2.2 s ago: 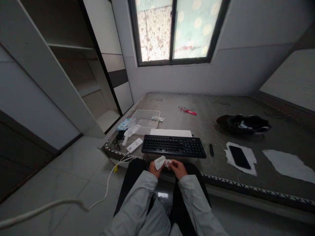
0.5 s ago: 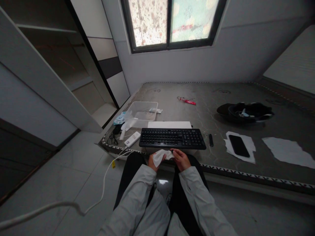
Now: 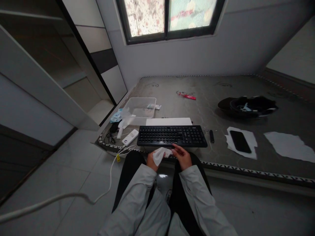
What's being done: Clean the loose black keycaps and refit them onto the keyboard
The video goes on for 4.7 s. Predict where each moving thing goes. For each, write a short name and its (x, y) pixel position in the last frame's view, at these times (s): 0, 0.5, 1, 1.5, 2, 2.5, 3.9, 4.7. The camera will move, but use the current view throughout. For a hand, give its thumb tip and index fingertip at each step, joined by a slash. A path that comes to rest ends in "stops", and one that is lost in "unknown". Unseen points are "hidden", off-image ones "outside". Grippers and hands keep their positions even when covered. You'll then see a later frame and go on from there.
white cleaning wipe: (160, 155) (161, 153) (161, 151) (160, 150) (159, 150) (159, 150) (158, 152) (154, 152)
black keycap: (173, 147) (172, 147) (177, 141) (175, 132) (175, 133) (175, 133) (175, 133) hidden
left hand: (166, 154)/(166, 151) (166, 151)/(166, 148) (165, 149)/(166, 147) (163, 149)/(164, 146) (162, 148)/(163, 146) (162, 147)/(164, 146) (161, 150)/(163, 148) (157, 150)/(157, 147)
right hand: (173, 150)/(173, 145) (171, 149)/(172, 146) (177, 141)/(179, 140) (175, 132)/(177, 131) (175, 132)/(177, 132) (175, 132)/(177, 132) (175, 133)/(178, 132) (198, 126)/(200, 127)

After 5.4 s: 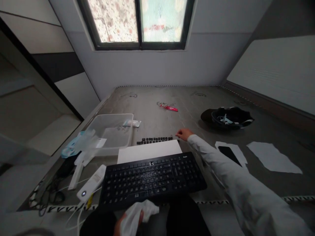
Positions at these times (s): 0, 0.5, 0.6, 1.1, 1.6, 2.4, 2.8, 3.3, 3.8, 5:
white cleaning wipe: (137, 214) (137, 214) (137, 214) (138, 214) (136, 231) outside outside outside outside outside
black keycap: (174, 138) (173, 138) (172, 138) (172, 134) (148, 217) hidden hidden hidden hidden hidden
right hand: (176, 135)/(177, 137) (172, 138)/(173, 137) (173, 138)/(174, 137) (174, 134)/(174, 134) (152, 228)/(151, 221) outside outside/(146, 230) outside/(149, 231) outside/(146, 233) outside/(150, 234)

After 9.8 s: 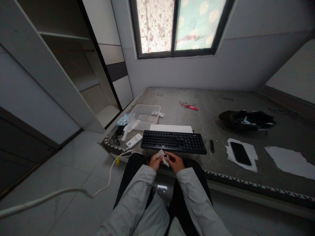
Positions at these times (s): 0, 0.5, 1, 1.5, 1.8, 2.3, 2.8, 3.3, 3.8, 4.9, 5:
black keycap: (165, 155) (167, 155) (179, 148) (174, 137) (174, 137) (173, 138) (174, 138) (174, 139) (175, 139) hidden hidden
right hand: (166, 159)/(165, 153) (167, 156)/(167, 154) (178, 149)/(179, 147) (174, 137)/(175, 137) (173, 138)/(175, 137) (173, 138)/(175, 137) (173, 137)/(175, 137) (174, 138)/(177, 138) (174, 139)/(177, 138) (167, 158)/(166, 158) (168, 160)/(166, 159)

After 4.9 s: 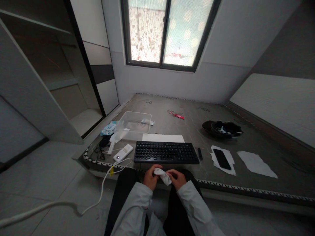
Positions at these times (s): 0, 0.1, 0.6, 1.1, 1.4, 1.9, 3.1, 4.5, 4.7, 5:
white cleaning wipe: (163, 176) (164, 179) (165, 171) (163, 178) (165, 175) (168, 179) hidden hidden (162, 167) (163, 172)
black keycap: hidden hidden hidden hidden hidden hidden (184, 133) (180, 132) (182, 155) (172, 173)
left hand: (159, 174)/(162, 169) (160, 175)/(162, 166) (158, 168)/(161, 169) (157, 168)/(159, 168) (162, 173)/(161, 168) (161, 173)/(163, 177) unknown
right hand: (167, 174)/(165, 174) (168, 176)/(165, 174) (169, 175)/(167, 172) (170, 176)/(166, 174) (171, 174)/(168, 172) (175, 174)/(173, 174) (193, 135)/(192, 136) (182, 132)/(181, 132) (184, 156)/(184, 155) (173, 175)/(172, 174)

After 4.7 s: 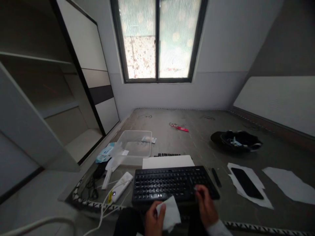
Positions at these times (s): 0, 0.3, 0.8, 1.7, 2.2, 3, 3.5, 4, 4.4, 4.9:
white cleaning wipe: (169, 213) (172, 225) outside (167, 231) (168, 234) outside (164, 235) outside outside (164, 235)
black keycap: (195, 189) (186, 223) (174, 231) hidden hidden hidden hidden hidden (167, 225) hidden
left hand: (166, 205)/(165, 208) (169, 218)/(168, 219) outside/(171, 229) (168, 233)/(167, 223) (169, 232)/(169, 221) outside/(164, 227) (164, 232)/(163, 221) (163, 232)/(165, 222) (164, 233)/(166, 225) (164, 234)/(162, 225)
right hand: (198, 192)/(197, 189) (188, 230)/(185, 226) outside (180, 217)/(175, 212) (173, 229)/(168, 223) outside/(162, 226) outside/(164, 223) outside/(166, 234) (167, 230)/(164, 224) (165, 235)/(161, 224)

